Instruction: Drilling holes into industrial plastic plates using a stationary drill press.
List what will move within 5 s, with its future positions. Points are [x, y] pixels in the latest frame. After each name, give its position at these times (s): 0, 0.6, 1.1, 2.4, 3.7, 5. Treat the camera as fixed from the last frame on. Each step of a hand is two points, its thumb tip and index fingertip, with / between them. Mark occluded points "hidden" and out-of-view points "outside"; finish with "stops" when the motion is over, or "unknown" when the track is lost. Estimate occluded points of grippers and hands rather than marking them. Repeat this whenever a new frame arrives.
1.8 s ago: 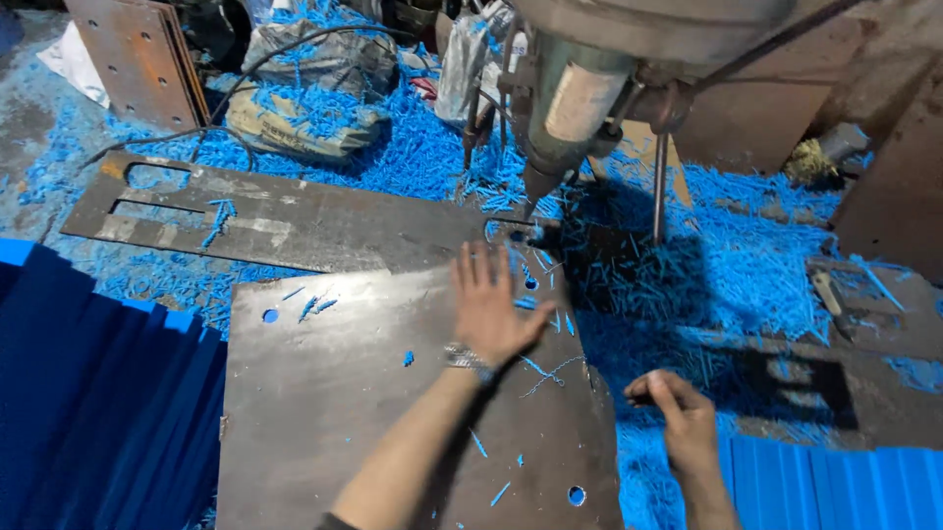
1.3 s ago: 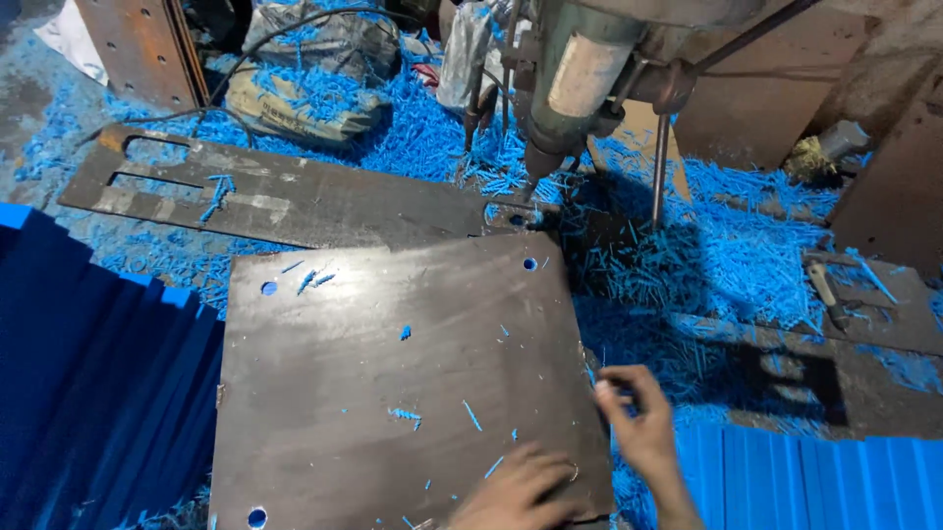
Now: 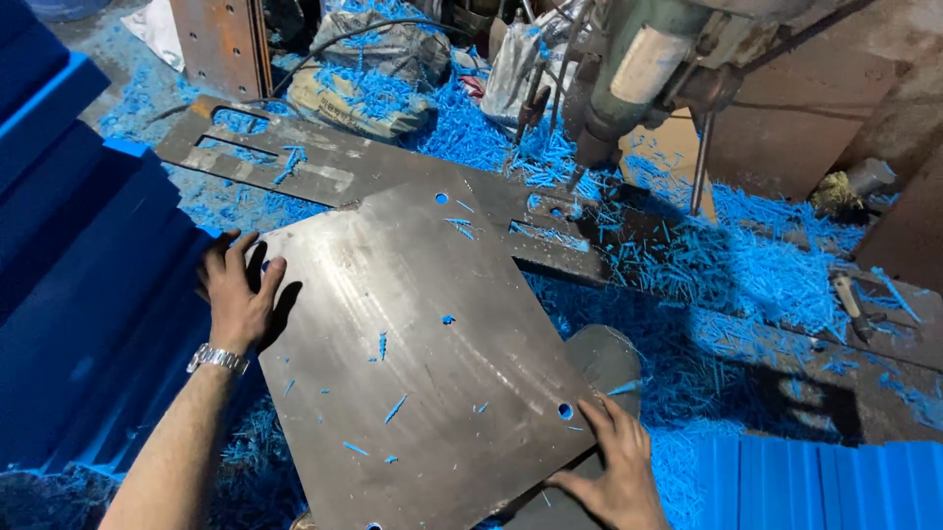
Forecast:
steel template plate with corner holes: [424, 356] [465, 364] [486, 332] [503, 319] stops
drill press feed handle: [701, 159] [701, 159] [701, 159] [703, 160] [724, 149] [714, 150]
left hand: [281, 266]/[252, 235] [381, 235]/[355, 191] [406, 208]/[391, 178] [555, 214]/[523, 170] stops
right hand: [547, 484]/[583, 401] [610, 504]/[617, 482] [630, 485]/[623, 471] [878, 7]/outside [715, 160]/[717, 149] [702, 163]/[703, 142]

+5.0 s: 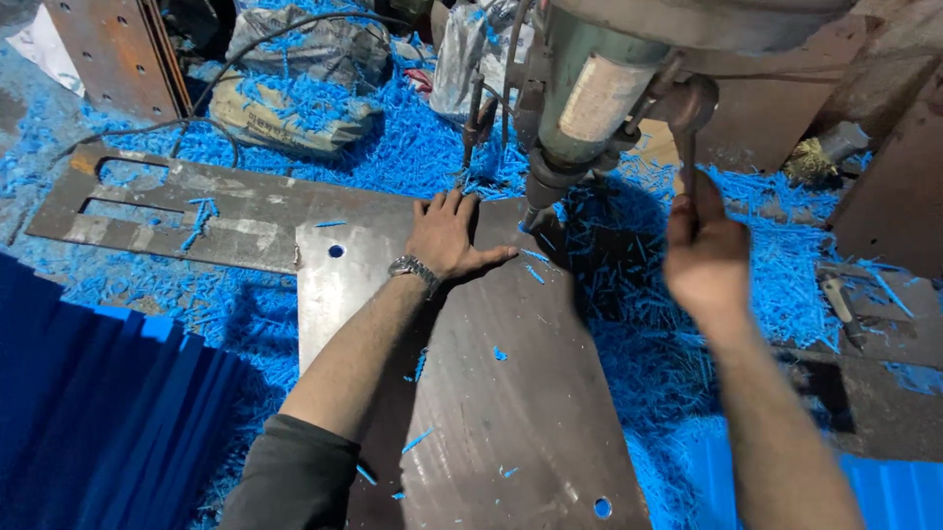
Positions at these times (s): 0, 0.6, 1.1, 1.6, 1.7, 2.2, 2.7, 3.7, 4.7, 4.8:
drill press feed handle: [690, 169] [676, 172] [677, 172] [672, 178] [672, 178] [659, 190] [656, 185] [648, 158] [643, 144] [642, 142]
right hand: [678, 205]/[678, 174] [666, 202]/[671, 172] [664, 205]/[664, 175] [653, 216]/[644, 219] [648, 233]/[643, 236] [625, 249]/[649, 255] [619, 235]/[646, 239] [611, 187]/[636, 196] [615, 165]/[637, 158] [616, 161]/[636, 150]

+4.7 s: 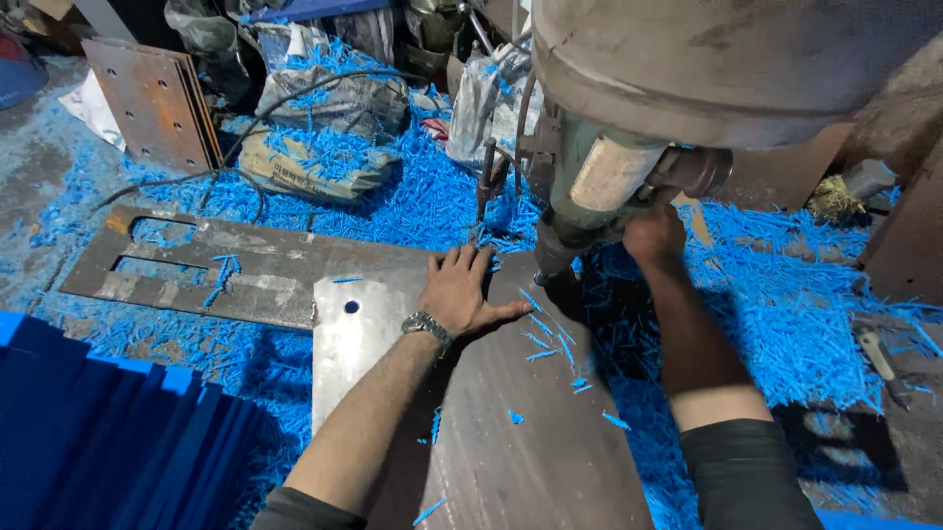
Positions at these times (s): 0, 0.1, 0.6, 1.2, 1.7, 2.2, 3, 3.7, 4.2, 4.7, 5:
steel template plate with corner holes: [479, 427] [479, 428] [475, 425] [472, 423] [472, 427] [473, 420] [474, 440] [457, 475] [393, 507] outside outside
drill press feed handle: [663, 194] [662, 193] [662, 184] [660, 185] [661, 190] [668, 185] [705, 271] stops
left hand: [527, 310]/[490, 249] [527, 311]/[490, 251] [524, 312]/[486, 253] [522, 308]/[483, 251] [521, 310]/[482, 253] [523, 309]/[482, 252] [524, 316]/[482, 257] [485, 333]/[448, 283] [357, 344]/[290, 322] [294, 493]/[223, 514] outside
right hand: [635, 214]/[657, 206] [636, 210]/[656, 198] [629, 189]/[640, 195] [652, 168]/[645, 189] [633, 138]/[610, 159] [615, 172]/[602, 175] [651, 341]/[659, 317] outside outside [654, 517]/[651, 498] [694, 526]/[691, 519]

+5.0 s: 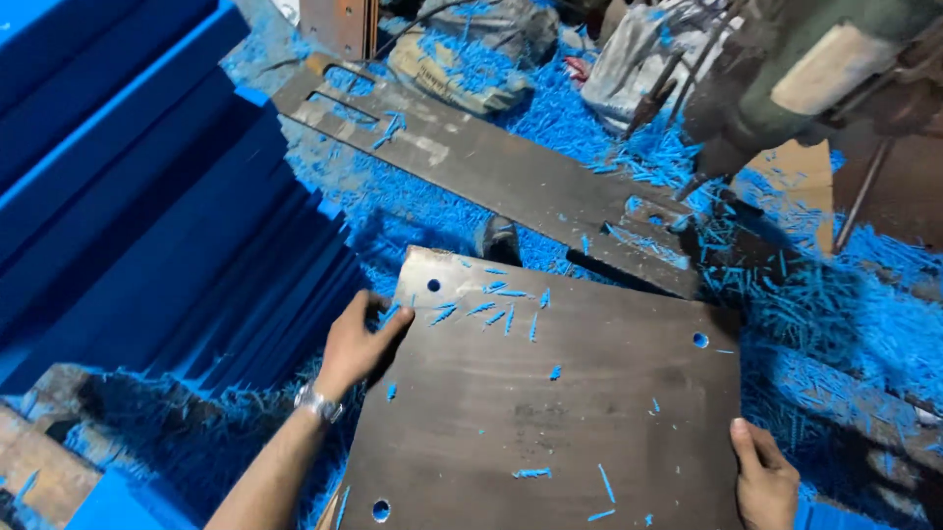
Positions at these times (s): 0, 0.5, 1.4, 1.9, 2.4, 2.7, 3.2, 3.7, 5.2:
steel template plate with corner holes: [545, 420] [544, 412] [589, 424] [934, 461] [901, 512] outside [826, 457] [798, 424] hidden
blue plastic plate with drilled holes: hidden hidden hidden [521, 447] [533, 429] [512, 417] [479, 389] [479, 389] [313, 199]
left hand: [410, 317]/[382, 311] [405, 277]/[406, 293] [359, 378]/[349, 375] [718, 461]/[688, 433] [693, 442]/[709, 393] [447, 269]/[425, 242] [367, 329]/[351, 322] [364, 364]/[341, 341] outside
right hand: [740, 434]/[736, 433] [739, 421]/[739, 449] [862, 444]/[847, 415] unknown

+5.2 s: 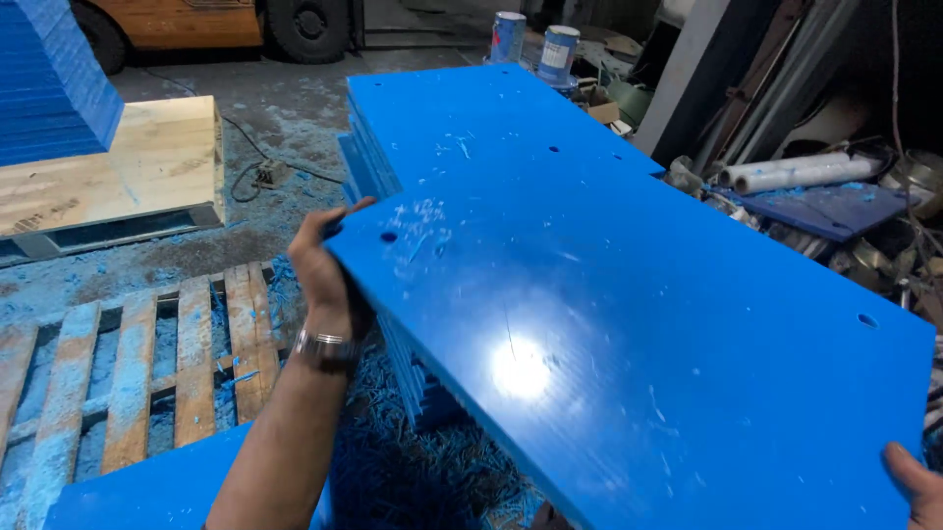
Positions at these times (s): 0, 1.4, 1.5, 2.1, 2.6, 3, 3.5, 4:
blue plastic plate with drilled holes: [634, 339] [521, 138] [522, 135] [518, 120] [518, 118] [516, 110] [474, 187] hidden
undrilled blue plastic plate: [169, 493] [169, 493] [169, 493] [169, 493] [169, 493] [169, 493] [169, 493] outside
left hand: [332, 212]/[362, 203] [435, 144]/[400, 129] [443, 145]/[396, 129] [416, 160]/[386, 145] [423, 169]/[396, 138] [423, 173]/[399, 142] [306, 472]/[302, 451] outside
right hand: [878, 459]/[882, 437] [535, 152]/[540, 183] [543, 146]/[546, 178] [550, 144]/[553, 171] [529, 151]/[546, 175] [514, 149]/[535, 163] [413, 482]/[419, 481] outside

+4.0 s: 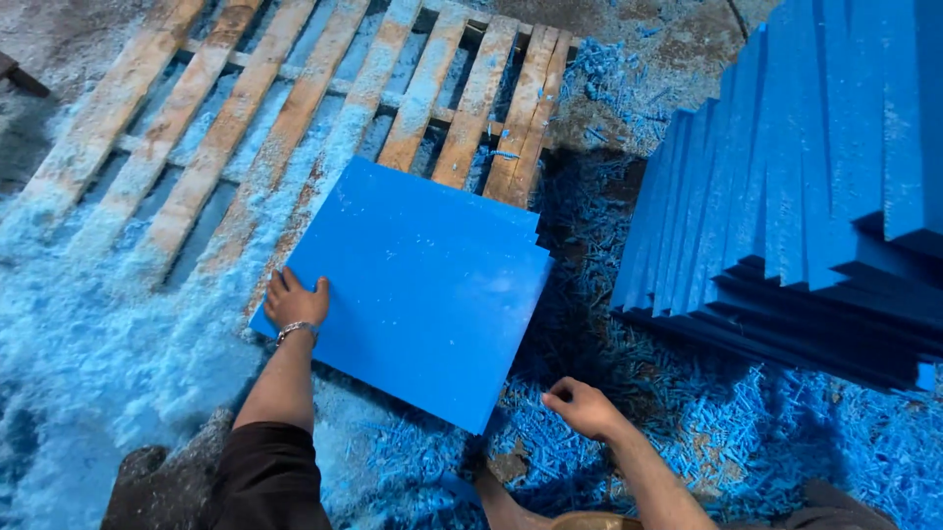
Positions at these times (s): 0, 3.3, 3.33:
undrilled blue plastic plate: [405, 297] outside outside
left hand: [322, 279]/[282, 268] outside outside
right hand: [546, 399]/[555, 397] outside outside

